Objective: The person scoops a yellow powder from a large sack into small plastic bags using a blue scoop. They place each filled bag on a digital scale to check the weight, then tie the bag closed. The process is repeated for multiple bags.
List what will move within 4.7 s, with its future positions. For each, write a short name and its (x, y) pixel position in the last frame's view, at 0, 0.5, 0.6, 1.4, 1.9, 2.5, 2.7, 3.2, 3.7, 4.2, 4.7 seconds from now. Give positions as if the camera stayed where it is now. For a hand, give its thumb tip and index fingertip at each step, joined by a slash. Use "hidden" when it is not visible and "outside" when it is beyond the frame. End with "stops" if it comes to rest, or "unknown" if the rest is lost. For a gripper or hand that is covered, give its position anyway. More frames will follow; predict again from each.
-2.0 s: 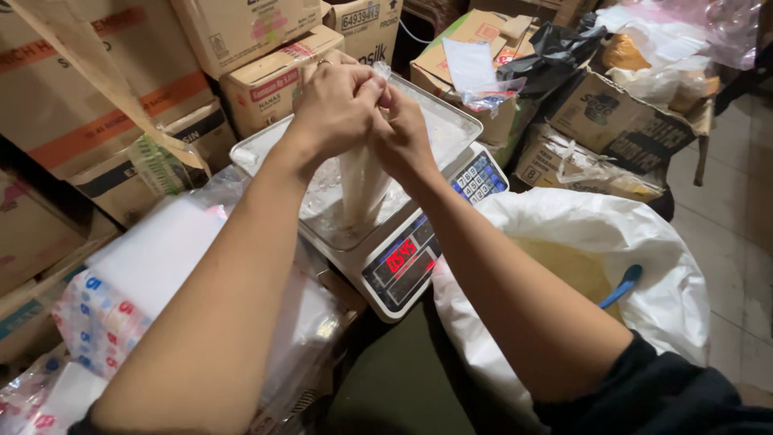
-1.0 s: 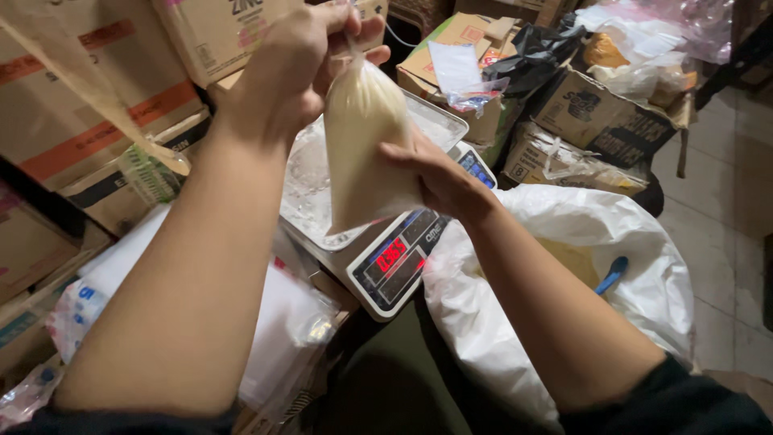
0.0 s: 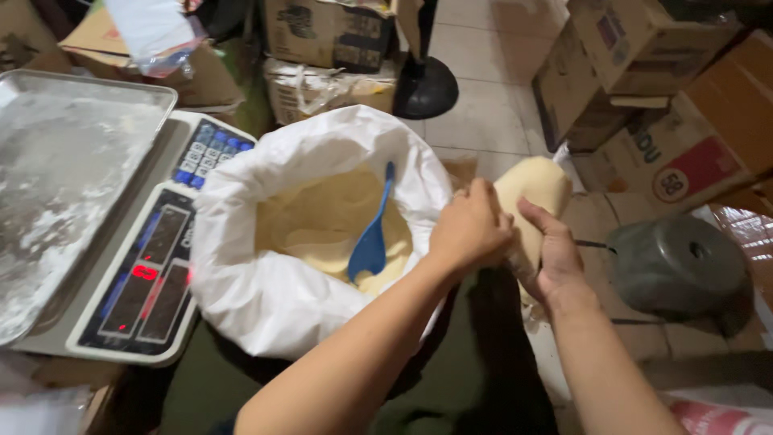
filled plastic bag of yellow powder: (531, 203) (532, 241) (533, 244) hidden hidden hidden hidden hidden hidden hidden hidden
clear open plastic bag: hidden hidden hidden hidden hidden outside outside outside (68, 407) (94, 363) (112, 332)
left hand: (505, 213)/(479, 184) (539, 266)/(523, 245) (539, 262)/(526, 243) (475, 230)/(471, 215) (208, 291)/(209, 272) (78, 427)/(40, 431) outside outside (5, 408)/(31, 396) (13, 375)/(25, 376) (63, 358)/(29, 354)
right hand: (522, 204)/(509, 200) (534, 245)/(523, 247) (524, 244)/(516, 246) (524, 169)/(525, 159) (243, 256)/(241, 238) (74, 401)/(76, 386) (59, 409)/(75, 385) (32, 405)/(62, 401) (86, 368)/(105, 361) (113, 308)/(108, 321) (147, 309)/(130, 310)

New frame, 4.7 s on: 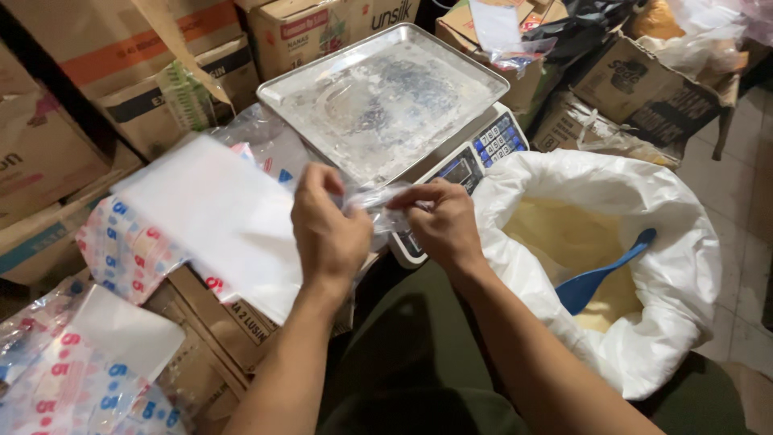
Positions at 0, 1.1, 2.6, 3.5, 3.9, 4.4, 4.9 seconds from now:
clear open plastic bag: (377, 210) (542, 202) (530, 208) (529, 199) (535, 194) stops
clear plastic measuring cup: hidden hidden hidden (528, 253) (539, 268) (540, 261) (569, 234)
left hand: (353, 207)/(343, 191) (519, 199)/(535, 187) (508, 197)/(524, 183) (497, 195)/(515, 188) (504, 191)/(522, 183) (503, 184)/(524, 172) (521, 180)/(524, 162)
right hand: (405, 210)/(392, 203) (508, 260)/(536, 224) (532, 253)/(586, 215) (531, 276)/(544, 272) (562, 263)/(554, 264) (583, 260)/(565, 253) (621, 246)/(594, 229)

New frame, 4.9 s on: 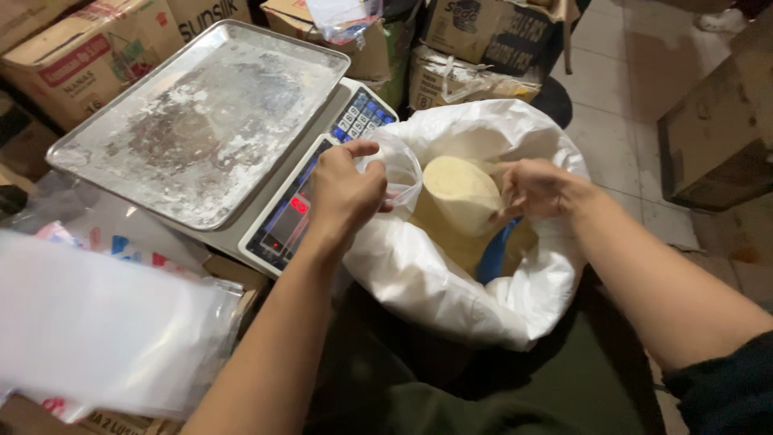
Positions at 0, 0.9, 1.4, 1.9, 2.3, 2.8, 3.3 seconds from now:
clear open plastic bag: (397, 176) (443, 194) (448, 199) (453, 202) (457, 199) (459, 196) (461, 194)
clear plastic measuring cup: (464, 195) (535, 119) (540, 112) (541, 98) (545, 88) (546, 76) (543, 70)
left hand: (372, 170)/(375, 148) (477, 134)/(484, 136) (479, 133)/(489, 133) (478, 118)/(491, 113) (478, 104)/(492, 104) (470, 112)/(489, 88) (464, 120)/(478, 83)
right hand: (510, 191)/(486, 182) (540, 90)/(563, 69) (530, 87)/(569, 47) (531, 69)/(572, 23) (525, 53)/(574, 7) (522, 41)/outside (513, 37)/outside

